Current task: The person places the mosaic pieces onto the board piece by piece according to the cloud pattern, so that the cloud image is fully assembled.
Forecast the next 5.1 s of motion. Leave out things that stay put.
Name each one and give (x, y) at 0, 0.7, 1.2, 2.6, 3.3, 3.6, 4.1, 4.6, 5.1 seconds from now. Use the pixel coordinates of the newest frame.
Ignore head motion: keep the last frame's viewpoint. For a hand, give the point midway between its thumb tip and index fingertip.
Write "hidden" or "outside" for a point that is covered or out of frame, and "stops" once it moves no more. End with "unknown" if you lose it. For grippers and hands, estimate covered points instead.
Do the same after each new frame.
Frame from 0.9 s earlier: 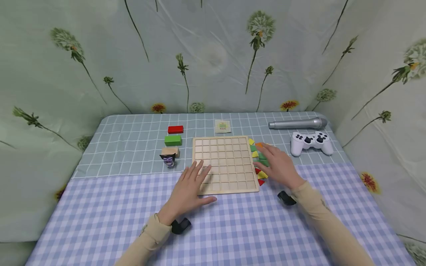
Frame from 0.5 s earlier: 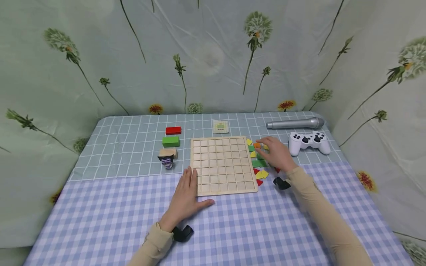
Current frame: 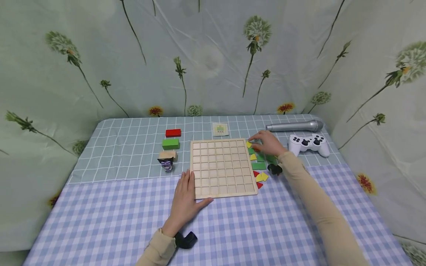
yellow quarter-circle mosaic piece: (249, 145) (250, 145) (252, 145) (212, 151) stops
orange square mosaic piece: (257, 149) (257, 149) (257, 149) (257, 149) (257, 149) (257, 149) (260, 150) (232, 149) (220, 150)
right hand: (249, 143) (249, 144) (252, 145) (210, 150) (251, 146) (257, 150) (259, 151) (231, 150) (218, 146)

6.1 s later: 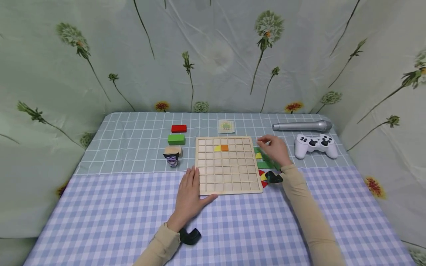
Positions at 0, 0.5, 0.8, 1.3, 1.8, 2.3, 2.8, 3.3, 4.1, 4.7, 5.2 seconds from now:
yellow quarter-circle mosaic piece: (272, 148) (272, 148) (270, 147) (269, 147) (241, 144) (232, 147) stops
yellow quarter-circle mosaic piece: (258, 156) (258, 156) (258, 156) (258, 156) hidden hidden hidden (258, 156) (261, 155) (245, 150) (214, 155)
right hand: (256, 142) (272, 148) (271, 149) (268, 147) (239, 145) (229, 147) (239, 146) (259, 156) (260, 157) (243, 152) (212, 154)

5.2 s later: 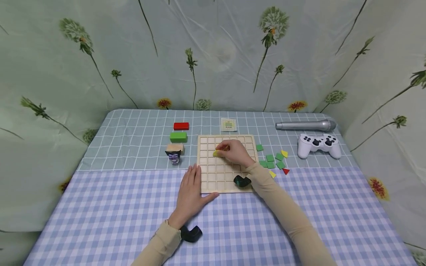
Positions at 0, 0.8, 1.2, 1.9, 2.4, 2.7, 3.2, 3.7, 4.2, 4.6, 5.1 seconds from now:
green square mosaic piece: (260, 148) (260, 148) (260, 148) (261, 149) (253, 147) (232, 152) (219, 153) stops
right hand: (214, 153) (213, 152) (243, 144) (261, 149) (252, 147) (232, 151) (218, 152) (218, 155) (250, 155) (262, 163) (264, 166)

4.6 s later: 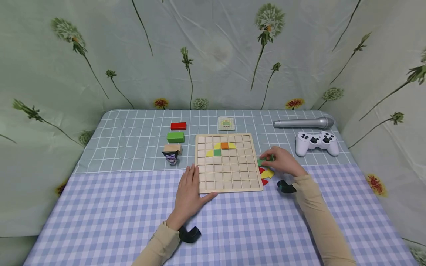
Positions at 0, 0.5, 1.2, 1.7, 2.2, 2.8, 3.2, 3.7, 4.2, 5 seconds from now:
green square mosaic piece: (261, 163) (262, 163) (234, 152) (224, 153) stops
green square mosaic piece: (268, 157) (268, 157) (268, 157) (268, 157) (268, 157) (268, 157) (269, 157) (255, 150) (234, 151) (233, 152)
right hand: (260, 162) (262, 165) (233, 152) (224, 151) (232, 151) (267, 157) (268, 158) (255, 152) (234, 151) (250, 153)

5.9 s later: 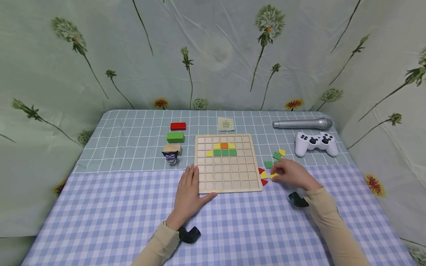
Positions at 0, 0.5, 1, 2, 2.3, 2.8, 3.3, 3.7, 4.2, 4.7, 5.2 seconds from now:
yellow quarter-circle mosaic piece: (274, 175) (274, 173) (252, 153) (240, 152) stops
right hand: (272, 178) (270, 176) (249, 156) (240, 153) (249, 155) (265, 174) (263, 175) (263, 174) (263, 175) (264, 176) (269, 176)

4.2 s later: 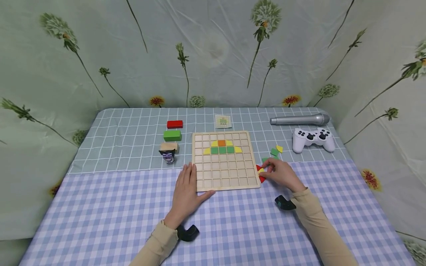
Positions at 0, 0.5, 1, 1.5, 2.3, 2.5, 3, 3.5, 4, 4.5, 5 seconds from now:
yellow quarter-circle mosaic piece: (262, 171) (261, 172) (264, 173) (265, 170) (224, 158) (211, 157) (207, 158) stops
green square mosaic piece: (265, 160) (265, 160) (265, 160) (265, 160) (265, 160) (265, 160) (265, 160) (265, 160) (266, 160) (267, 161) (234, 157)
right hand: (260, 172) (262, 173) (266, 173) (264, 173) (223, 160) (211, 159) (205, 158) (218, 157) (264, 160) (266, 164) (235, 158)

